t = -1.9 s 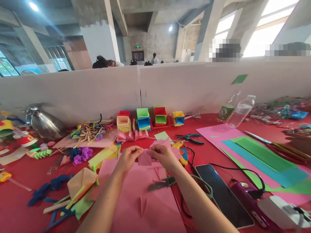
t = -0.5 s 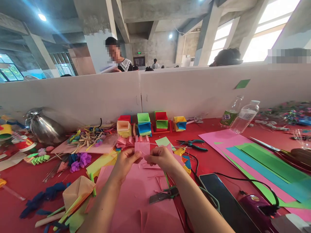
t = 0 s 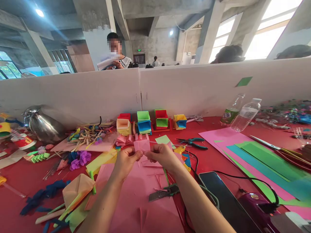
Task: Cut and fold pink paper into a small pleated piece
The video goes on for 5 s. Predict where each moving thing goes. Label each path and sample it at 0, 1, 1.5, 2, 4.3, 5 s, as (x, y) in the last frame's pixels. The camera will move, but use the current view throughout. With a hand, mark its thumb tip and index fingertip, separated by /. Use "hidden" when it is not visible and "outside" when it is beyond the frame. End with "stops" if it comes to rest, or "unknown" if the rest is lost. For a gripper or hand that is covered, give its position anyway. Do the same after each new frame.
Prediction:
folded pink paper pieces: (142, 147) (141, 151) (139, 153) (116, 149) (125, 142) (149, 143)
left hand: (144, 152)/(143, 153) (142, 154)/(140, 156) (138, 147)/(139, 148) (114, 145)/(112, 142) (127, 147)/(127, 144) (147, 155)/(146, 144)
right hand: (144, 152)/(151, 158) (153, 150)/(152, 144) (146, 156)/(147, 155) (149, 136)/(151, 134) (141, 141)/(143, 136) (147, 148)/(147, 137)

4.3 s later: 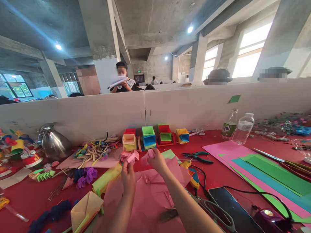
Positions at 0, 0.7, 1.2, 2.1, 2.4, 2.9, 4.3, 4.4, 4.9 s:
folded pink paper pieces: (132, 157) (155, 157) (153, 158) (152, 165) (151, 165) (151, 166) (151, 174) (150, 174) (140, 165)
left hand: (133, 162)/(133, 159) (154, 169)/(153, 158) (152, 168)/(153, 162) (143, 160)/(150, 160) (143, 159)/(150, 155) (146, 162)/(152, 157) (156, 186)/(156, 163) (157, 184)/(156, 161) (148, 166)/(148, 157)
right hand: (147, 156)/(148, 151) (154, 163)/(153, 151) (159, 161)/(155, 158) (160, 157)/(159, 159) (154, 160)/(152, 161) (155, 159)/(153, 159) (159, 172)/(152, 170) (158, 173)/(151, 172) (143, 179)/(137, 158)

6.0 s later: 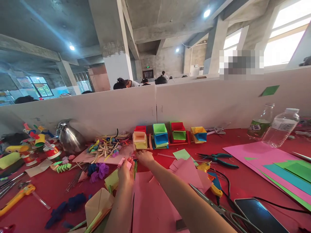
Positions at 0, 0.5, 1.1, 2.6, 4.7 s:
folded pink paper pieces: (125, 163) (135, 163) (158, 170) (153, 171) (159, 170)
left hand: (126, 160)/(126, 158) (139, 157)/(139, 160) (157, 165)/(161, 167) (152, 167)/(152, 161) unknown
right hand: (136, 159)/(136, 155) (153, 155)/(152, 155) (162, 180)/(158, 174) (158, 185)/(156, 168) (157, 184)/(157, 158)

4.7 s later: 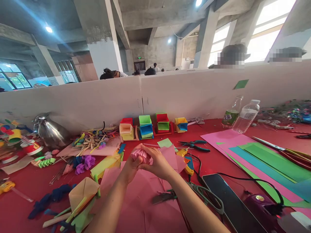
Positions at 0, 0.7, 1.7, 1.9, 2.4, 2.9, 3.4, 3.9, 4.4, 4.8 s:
folded pink paper pieces: (140, 155) (144, 156) (141, 153) (141, 155) (141, 156) (142, 165) (142, 163) (141, 161) (145, 166) (146, 153)
right hand: (137, 167)/(139, 145) (140, 163)/(141, 145) (141, 168)/(143, 141) (144, 168)/(145, 141) (144, 161)/(142, 147) (142, 180)/(137, 152) (143, 170)/(138, 158) (142, 170)/(136, 156) (149, 171)/(145, 163) (147, 156)/(148, 153)

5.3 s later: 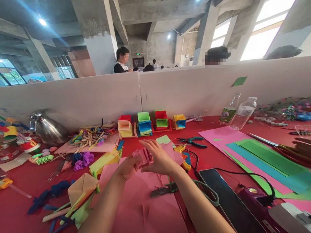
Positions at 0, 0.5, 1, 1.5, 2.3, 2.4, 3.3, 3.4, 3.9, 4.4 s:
folded pink paper pieces: (142, 157) (141, 162) (141, 164) (142, 162) (141, 159) (142, 159) (140, 159) (140, 160) (138, 145) (139, 140)
left hand: (143, 156)/(145, 152) (142, 160)/(147, 158) (145, 163)/(147, 158) (145, 162)/(148, 157) (146, 160)/(150, 154) (146, 160)/(150, 155) (145, 159)/(147, 152) (143, 159)/(146, 155) (131, 154)/(142, 152) (127, 152)/(134, 146)
right hand: (141, 170)/(138, 145) (141, 178)/(137, 141) (141, 176)/(134, 155) (140, 175)/(135, 154) (140, 174)/(137, 148) (141, 171)/(137, 152) (141, 170)/(137, 157) (141, 172)/(136, 154) (137, 149)/(137, 147) (142, 139)/(145, 138)

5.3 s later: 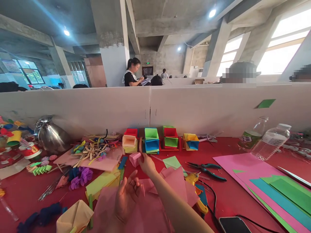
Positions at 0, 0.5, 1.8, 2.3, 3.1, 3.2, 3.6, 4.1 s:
folded pink paper pieces: (136, 159) (139, 169) stops
left hand: (129, 177)/(134, 172) (125, 176)/(129, 174) (144, 220)/(139, 190) (131, 211)/(127, 192) outside/(133, 195) outside/(138, 199) (121, 199)/(121, 208) (115, 196)/(116, 198)

